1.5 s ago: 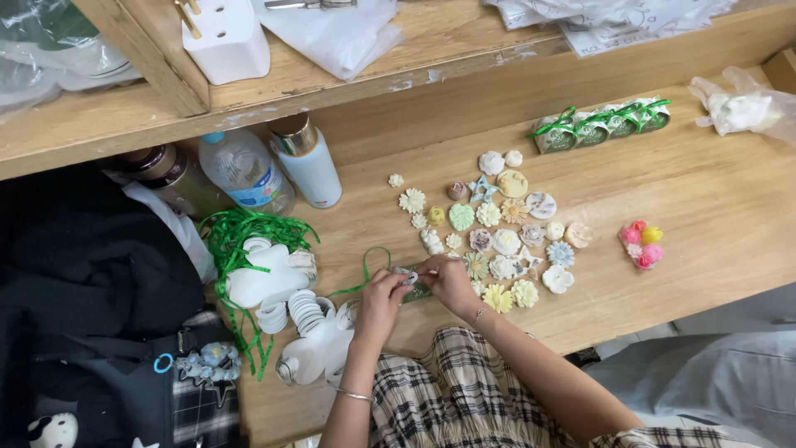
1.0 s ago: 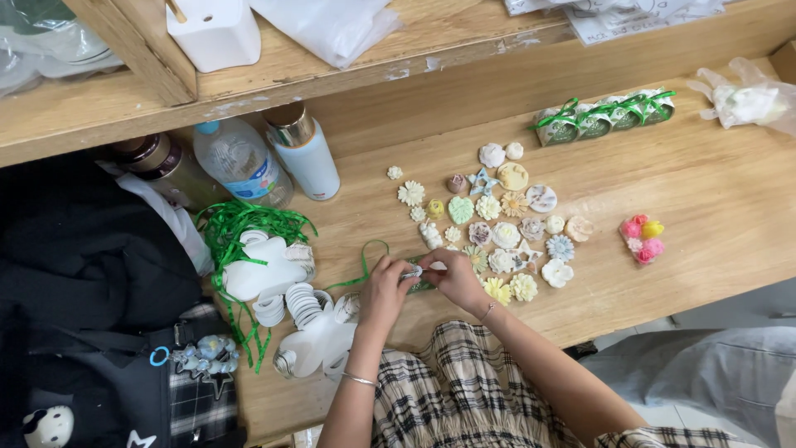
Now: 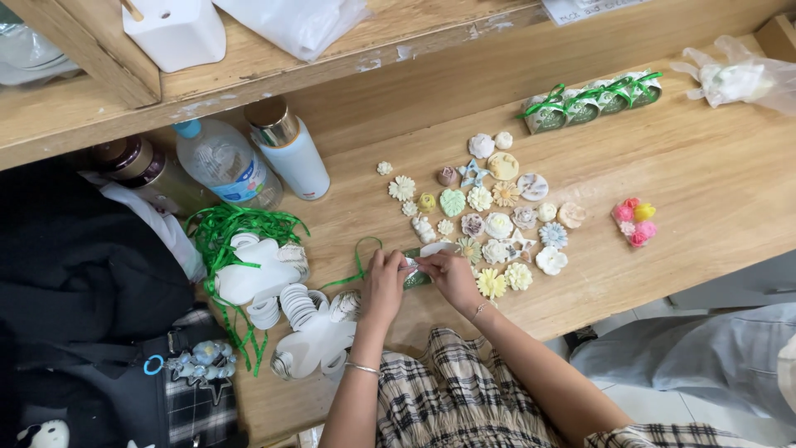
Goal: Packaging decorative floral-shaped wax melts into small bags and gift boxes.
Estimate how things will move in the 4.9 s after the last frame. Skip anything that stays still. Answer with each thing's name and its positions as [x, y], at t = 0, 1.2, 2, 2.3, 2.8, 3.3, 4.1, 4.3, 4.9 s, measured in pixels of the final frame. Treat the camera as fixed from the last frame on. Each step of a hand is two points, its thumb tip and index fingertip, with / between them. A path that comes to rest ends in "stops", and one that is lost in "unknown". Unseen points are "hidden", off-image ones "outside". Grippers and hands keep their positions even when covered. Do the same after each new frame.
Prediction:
green satin ribbon: [358, 261] [358, 261] [358, 261] [358, 261] [358, 261] [358, 261] [373, 273] [431, 314] [427, 302]
left hand: [412, 269]/[401, 264] [409, 272]/[401, 265] [405, 275]/[404, 259] [401, 268]/[396, 267] [405, 274]/[398, 271] [406, 278]/[391, 279] [378, 271]/[369, 267] [416, 310]/[409, 306] [393, 311]/[380, 313]
right hand: [423, 267]/[418, 259] [434, 271]/[434, 248] [416, 276]/[412, 261] [414, 270]/[413, 264] [419, 276]/[419, 271] [424, 281]/[426, 273] [410, 277]/[418, 243] [408, 326]/[405, 307] [461, 302]/[457, 307]

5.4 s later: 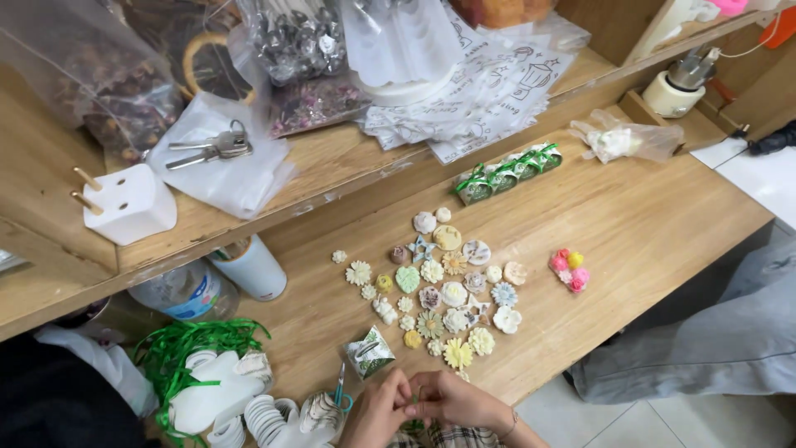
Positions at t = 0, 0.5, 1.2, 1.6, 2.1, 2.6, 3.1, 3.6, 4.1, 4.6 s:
small green and white paper gift box: [369, 352] [369, 352] [376, 335] [374, 338] [365, 349] [327, 374] stops
green satin ribbon: [414, 426] [401, 381] [396, 371] [395, 374] [396, 382] [371, 338] [365, 354] [362, 358] [348, 344] [333, 337]
left hand: [411, 403]/[402, 392] [368, 373]/[364, 364] [376, 326]/[377, 319] [380, 330]/[379, 324] [376, 334]/[379, 323] [334, 323]/[331, 324] [276, 355]/[281, 351] [306, 378]/[290, 351] [324, 359]/[323, 342] [333, 343]/[326, 323]
right hand: [407, 410]/[404, 400] [415, 378]/[412, 380] [398, 331]/[393, 334] [392, 331]/[390, 337] [389, 334]/[386, 338] [393, 346]/[393, 343] [417, 379]/[405, 380] [400, 378]/[386, 376] [364, 336]/[358, 343] [349, 367]/[345, 371]

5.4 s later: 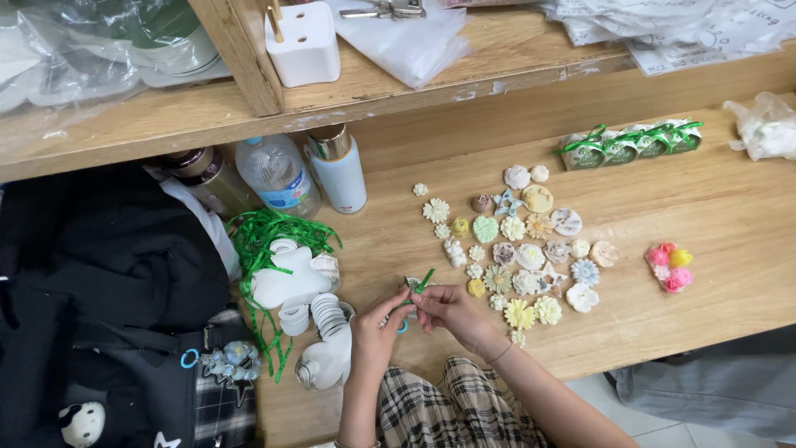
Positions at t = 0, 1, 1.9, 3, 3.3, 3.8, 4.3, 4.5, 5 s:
green satin ribbon: [420, 286] [410, 307] [413, 324] [422, 300] [424, 292] [423, 292] [421, 308] [423, 308] [428, 309]
left hand: [409, 309]/[406, 289] [411, 307]/[405, 303] [415, 330]/[411, 323] [401, 370]/[401, 364] [400, 367]/[397, 363] [397, 355]/[391, 352] [403, 381]/[398, 357] [422, 344]/[408, 329] [421, 304]/[410, 300]
right hand: [418, 296]/[413, 308] [423, 315]/[414, 297] [431, 338]/[422, 332] [451, 250]/[443, 257] [448, 240]/[441, 249] [461, 250]/[452, 256] [496, 325]/[476, 324] [453, 308]/[450, 304] [431, 302]/[433, 300]

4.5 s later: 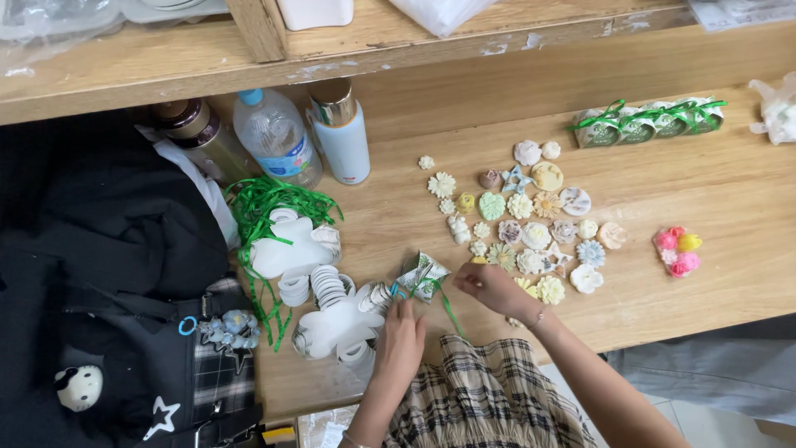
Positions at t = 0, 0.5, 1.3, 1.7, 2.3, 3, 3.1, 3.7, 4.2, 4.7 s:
small green and white paper gift box: [423, 276] [425, 260] [418, 268] [416, 253] [418, 245] [420, 253] [417, 252] [418, 251] [424, 260] [424, 260]
green satin ribbon: [428, 286] [432, 288] [434, 280] [421, 262] [422, 258] [413, 254] [413, 254] [412, 248] [417, 249] [411, 256]
left hand: [425, 322]/[412, 306] [425, 282]/[414, 277] [423, 288]/[430, 285] [410, 277]/[415, 274] [416, 264]/[422, 260] [403, 243]/[404, 239] [403, 243]/[405, 238] [412, 246]/[398, 242] [415, 252]/[413, 238] [413, 253]/[411, 245]
right hand: [458, 287]/[455, 283] [435, 280]/[437, 278] [444, 280]/[444, 268] [435, 276]/[436, 270] [428, 264]/[433, 265] [418, 239]/[416, 237] [417, 237]/[415, 236] [418, 242]/[412, 237] [416, 259]/[414, 246] [417, 252]/[417, 248]

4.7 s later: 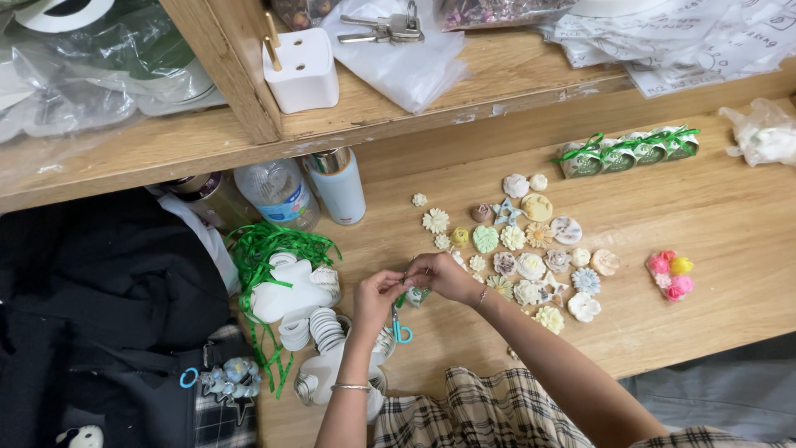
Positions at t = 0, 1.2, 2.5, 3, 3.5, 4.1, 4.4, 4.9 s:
small green and white paper gift box: [414, 294] [414, 294] [416, 287] [413, 284] [416, 286] [408, 281] [409, 280] [412, 274]
green satin ribbon: [404, 290] [414, 287] [416, 292] [415, 289] [420, 289] [410, 282] [409, 278] [403, 274]
left hand: [406, 286]/[403, 278] [412, 288]/[409, 282] [411, 293]/[410, 289] [411, 302]/[412, 294] [412, 313]/[409, 314] [403, 310]/[400, 303] [394, 302]/[392, 295] [385, 294]/[377, 283]
right hand: [409, 286]/[409, 281] [410, 274]/[412, 275] [420, 284]/[419, 271] [419, 285]/[423, 272] [432, 273]/[428, 260] [427, 266]/[420, 251] [431, 269]/[426, 251] [434, 261]/[435, 251]

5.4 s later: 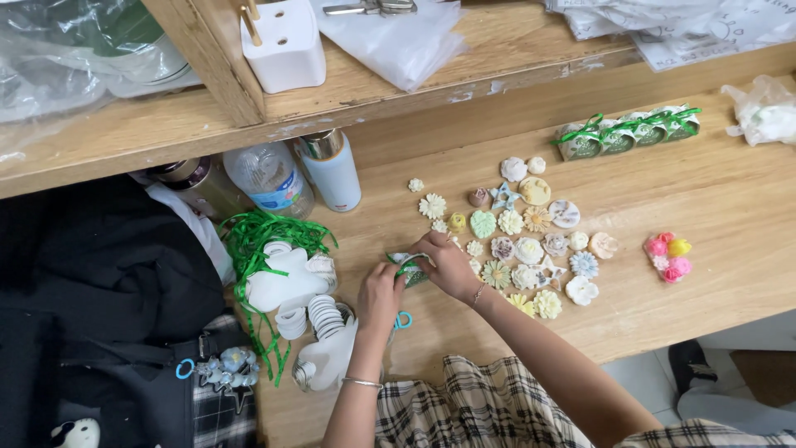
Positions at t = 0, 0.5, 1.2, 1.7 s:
right hand: [420, 264]/[413, 254] [416, 262]/[412, 255] [408, 282]/[406, 289] [429, 276]/[432, 272]

